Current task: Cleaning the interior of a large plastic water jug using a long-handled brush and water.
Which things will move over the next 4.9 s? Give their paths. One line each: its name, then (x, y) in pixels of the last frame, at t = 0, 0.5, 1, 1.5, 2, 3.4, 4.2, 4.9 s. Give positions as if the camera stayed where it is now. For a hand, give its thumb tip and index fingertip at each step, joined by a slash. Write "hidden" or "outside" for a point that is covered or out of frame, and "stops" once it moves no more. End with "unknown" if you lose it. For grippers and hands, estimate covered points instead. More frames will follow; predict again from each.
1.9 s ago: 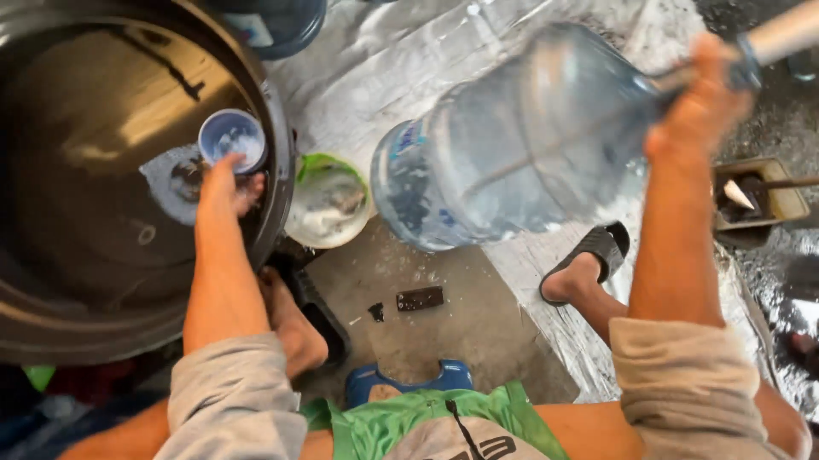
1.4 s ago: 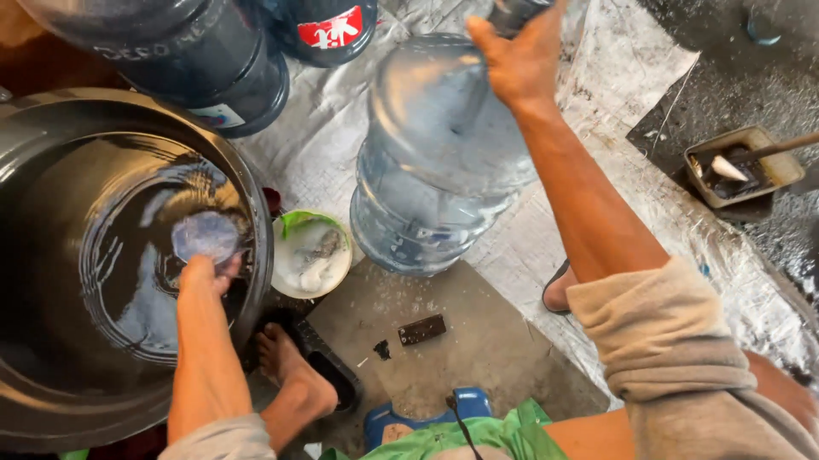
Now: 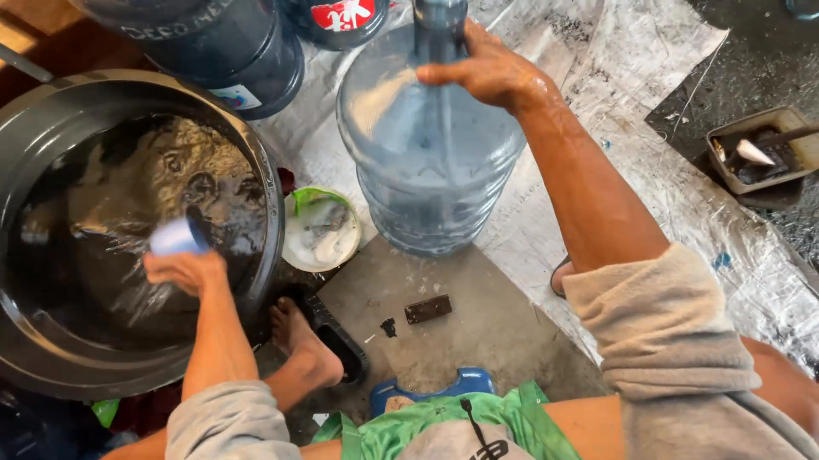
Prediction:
clear blue water jug with blue label: (430, 143) (397, 160) (416, 169) (420, 178) (430, 178) (547, 178) (555, 181) (549, 204)
long white-handled brush: hidden (381, 53) (381, 53) (381, 53) (444, 96) (798, 157) (795, 111) (769, 101)
small blue plastic cup: (179, 240) (190, 119) (181, 137) (173, 154) (165, 169) (74, 291) stops
left hand: (146, 260)/(150, 273) (222, 152)/(219, 128) outside/(350, 20) (333, 1)/outside (182, 170)/(180, 178) (248, 234)/(258, 235) stops
right hand: (418, 77)/(428, 27) (359, 111)/(393, 48) (378, 124)/(394, 53) (386, 132)/(400, 88) (421, 106)/(431, 78) (746, 147)/(736, 120) (741, 85)/(763, 83) (729, 103)/(748, 79)

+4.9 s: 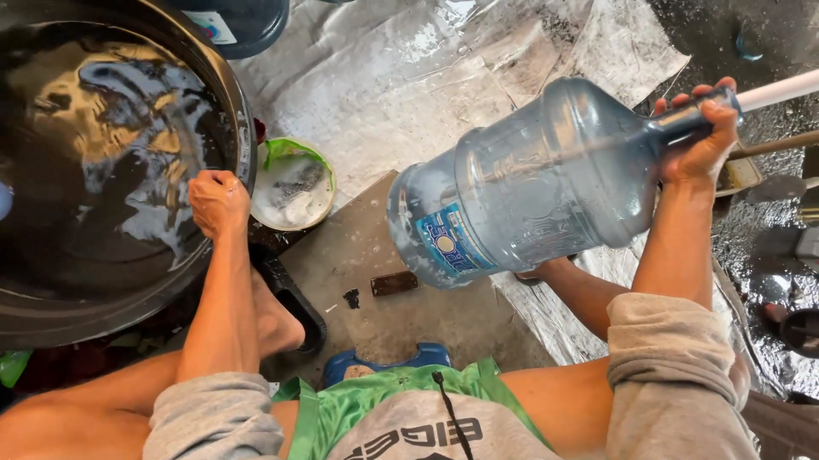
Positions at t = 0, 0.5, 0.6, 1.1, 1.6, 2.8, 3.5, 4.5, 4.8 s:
clear blue water jug with blue label: (531, 185) (532, 194) (532, 193) (534, 124) (524, 91) (456, 105) (476, 106) (463, 94) (460, 97)
long white-handled brush: (752, 98) (751, 95) (749, 94) (707, 8) outside (417, 303) (427, 289) (411, 274) (405, 273)
left hand: (218, 182)/(229, 184) (218, 181)/(228, 184) (217, 180)/(226, 185) (220, 167)/(217, 169) (407, 75)/(444, 16) (401, 319)/(407, 333) (397, 313)/(391, 345) (393, 302)/(386, 318) (394, 301)/(382, 312)
right hand: (708, 104)/(725, 86) (703, 111)/(720, 85) (700, 113)/(717, 83) (627, 32)/outside (423, 45)/(438, 14) (384, 227)/(382, 226) (401, 219)/(392, 218) stops

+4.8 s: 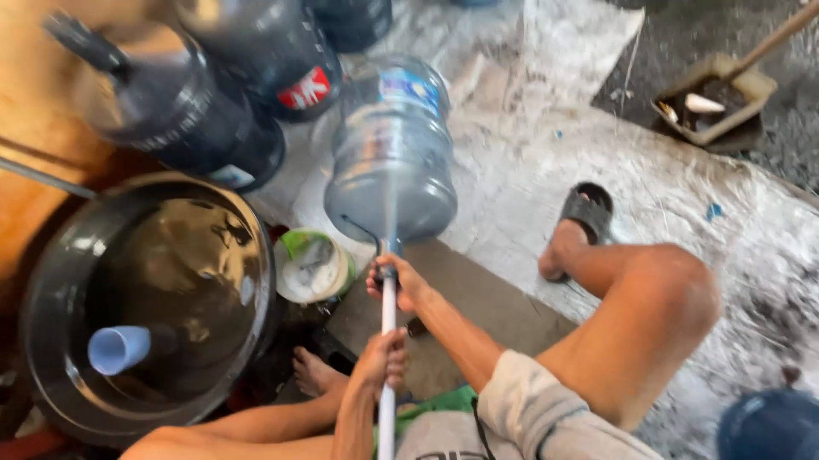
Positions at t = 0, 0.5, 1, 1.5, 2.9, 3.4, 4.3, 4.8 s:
long white-handled brush: (389, 307) (390, 308) (389, 297) (386, 298) (392, 303) (389, 297) (390, 293) (396, 285)
left hand: (399, 335)/(391, 348) (405, 334)/(395, 341) (396, 338)/(390, 347) (401, 346)/(398, 350) (405, 332)/(397, 334) (399, 336)/(391, 340) (399, 343)/(398, 347) (408, 324)/(398, 326)
right hand: (379, 265)/(375, 271) (379, 261)/(377, 269) (379, 252)/(377, 259) (379, 249)/(379, 256) (378, 259)/(378, 265) (374, 259)/(375, 265) (379, 248)/(382, 257) (383, 245)/(385, 255)

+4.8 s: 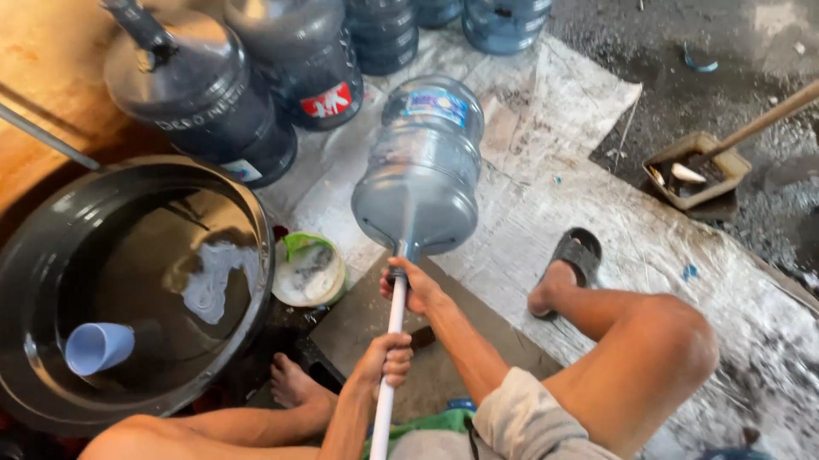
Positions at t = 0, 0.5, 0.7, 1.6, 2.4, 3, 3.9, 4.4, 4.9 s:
clear blue water jug with blue label: (418, 169) (421, 181) (417, 176) (417, 173) (418, 169) (422, 167) (419, 187) stops
long white-handled brush: (398, 307) (398, 317) (400, 310) (393, 310) (402, 309) (401, 305) (385, 335) stops
left hand: (404, 348)/(395, 348) (403, 345)/(400, 347) (412, 340)/(400, 343) (403, 357)/(397, 357) (402, 358)/(395, 366) (404, 348)/(396, 355) (391, 362)/(389, 368) (398, 357)/(391, 362) (365, 347)/(358, 358)
right hand: (390, 266)/(389, 276) (393, 273)/(392, 279) (392, 271)/(392, 278) (393, 264)/(393, 272) (398, 264)/(397, 269) (397, 272)/(393, 278) (380, 301)/(380, 300) stops

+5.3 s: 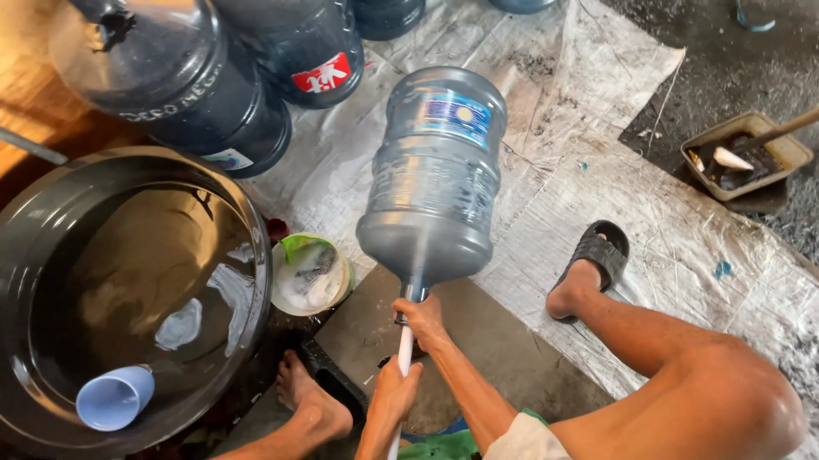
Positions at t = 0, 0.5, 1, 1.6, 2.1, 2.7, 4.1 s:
clear blue water jug with blue label: (433, 179) (433, 180) (434, 181) (429, 164) (436, 171) (434, 166) (452, 180)
left hand: (328, 355)/(327, 362) (414, 361)/(414, 371) (417, 353)/(418, 358) (419, 372)/(411, 382) (419, 388)/(406, 394) (421, 375)/(407, 379) (419, 378)/(413, 378)
right hand: (394, 303)/(403, 302) (401, 309)/(400, 294) (402, 306)/(402, 294) (398, 283)/(401, 288) (398, 275)/(399, 279) (398, 277)/(400, 282) (402, 279)/(405, 285)

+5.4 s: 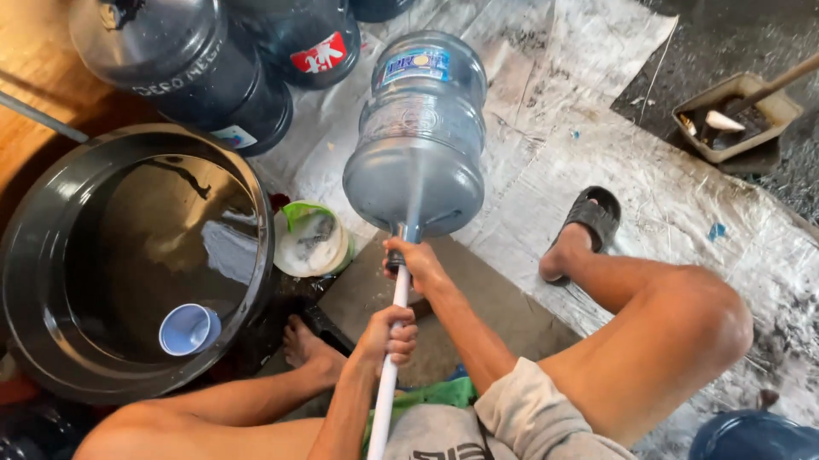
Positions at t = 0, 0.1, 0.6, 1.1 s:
left hand: (401, 317)/(396, 325) (399, 316)/(397, 319) (406, 342)/(397, 343) (400, 342)/(386, 346)

